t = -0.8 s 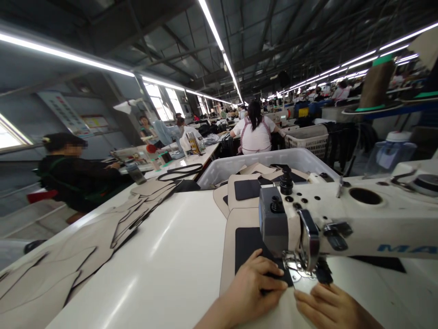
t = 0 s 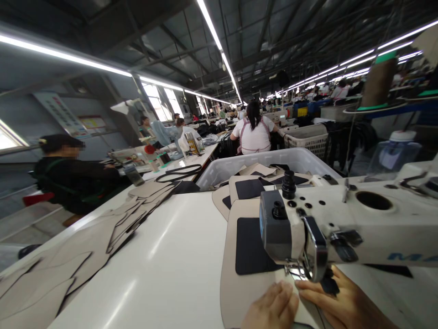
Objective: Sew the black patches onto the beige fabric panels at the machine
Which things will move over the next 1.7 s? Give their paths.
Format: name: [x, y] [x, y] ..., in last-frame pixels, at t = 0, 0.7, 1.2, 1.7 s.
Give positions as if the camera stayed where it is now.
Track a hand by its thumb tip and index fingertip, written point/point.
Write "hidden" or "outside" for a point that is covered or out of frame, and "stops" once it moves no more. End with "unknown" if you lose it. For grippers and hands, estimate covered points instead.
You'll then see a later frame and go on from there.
beige fabric panel with black patch: [256, 251] [259, 232] [255, 227] [246, 228]
left hand: [293, 308]/[297, 295] [271, 271]/[287, 273] [276, 273]/[289, 268] [276, 279]/[284, 262]

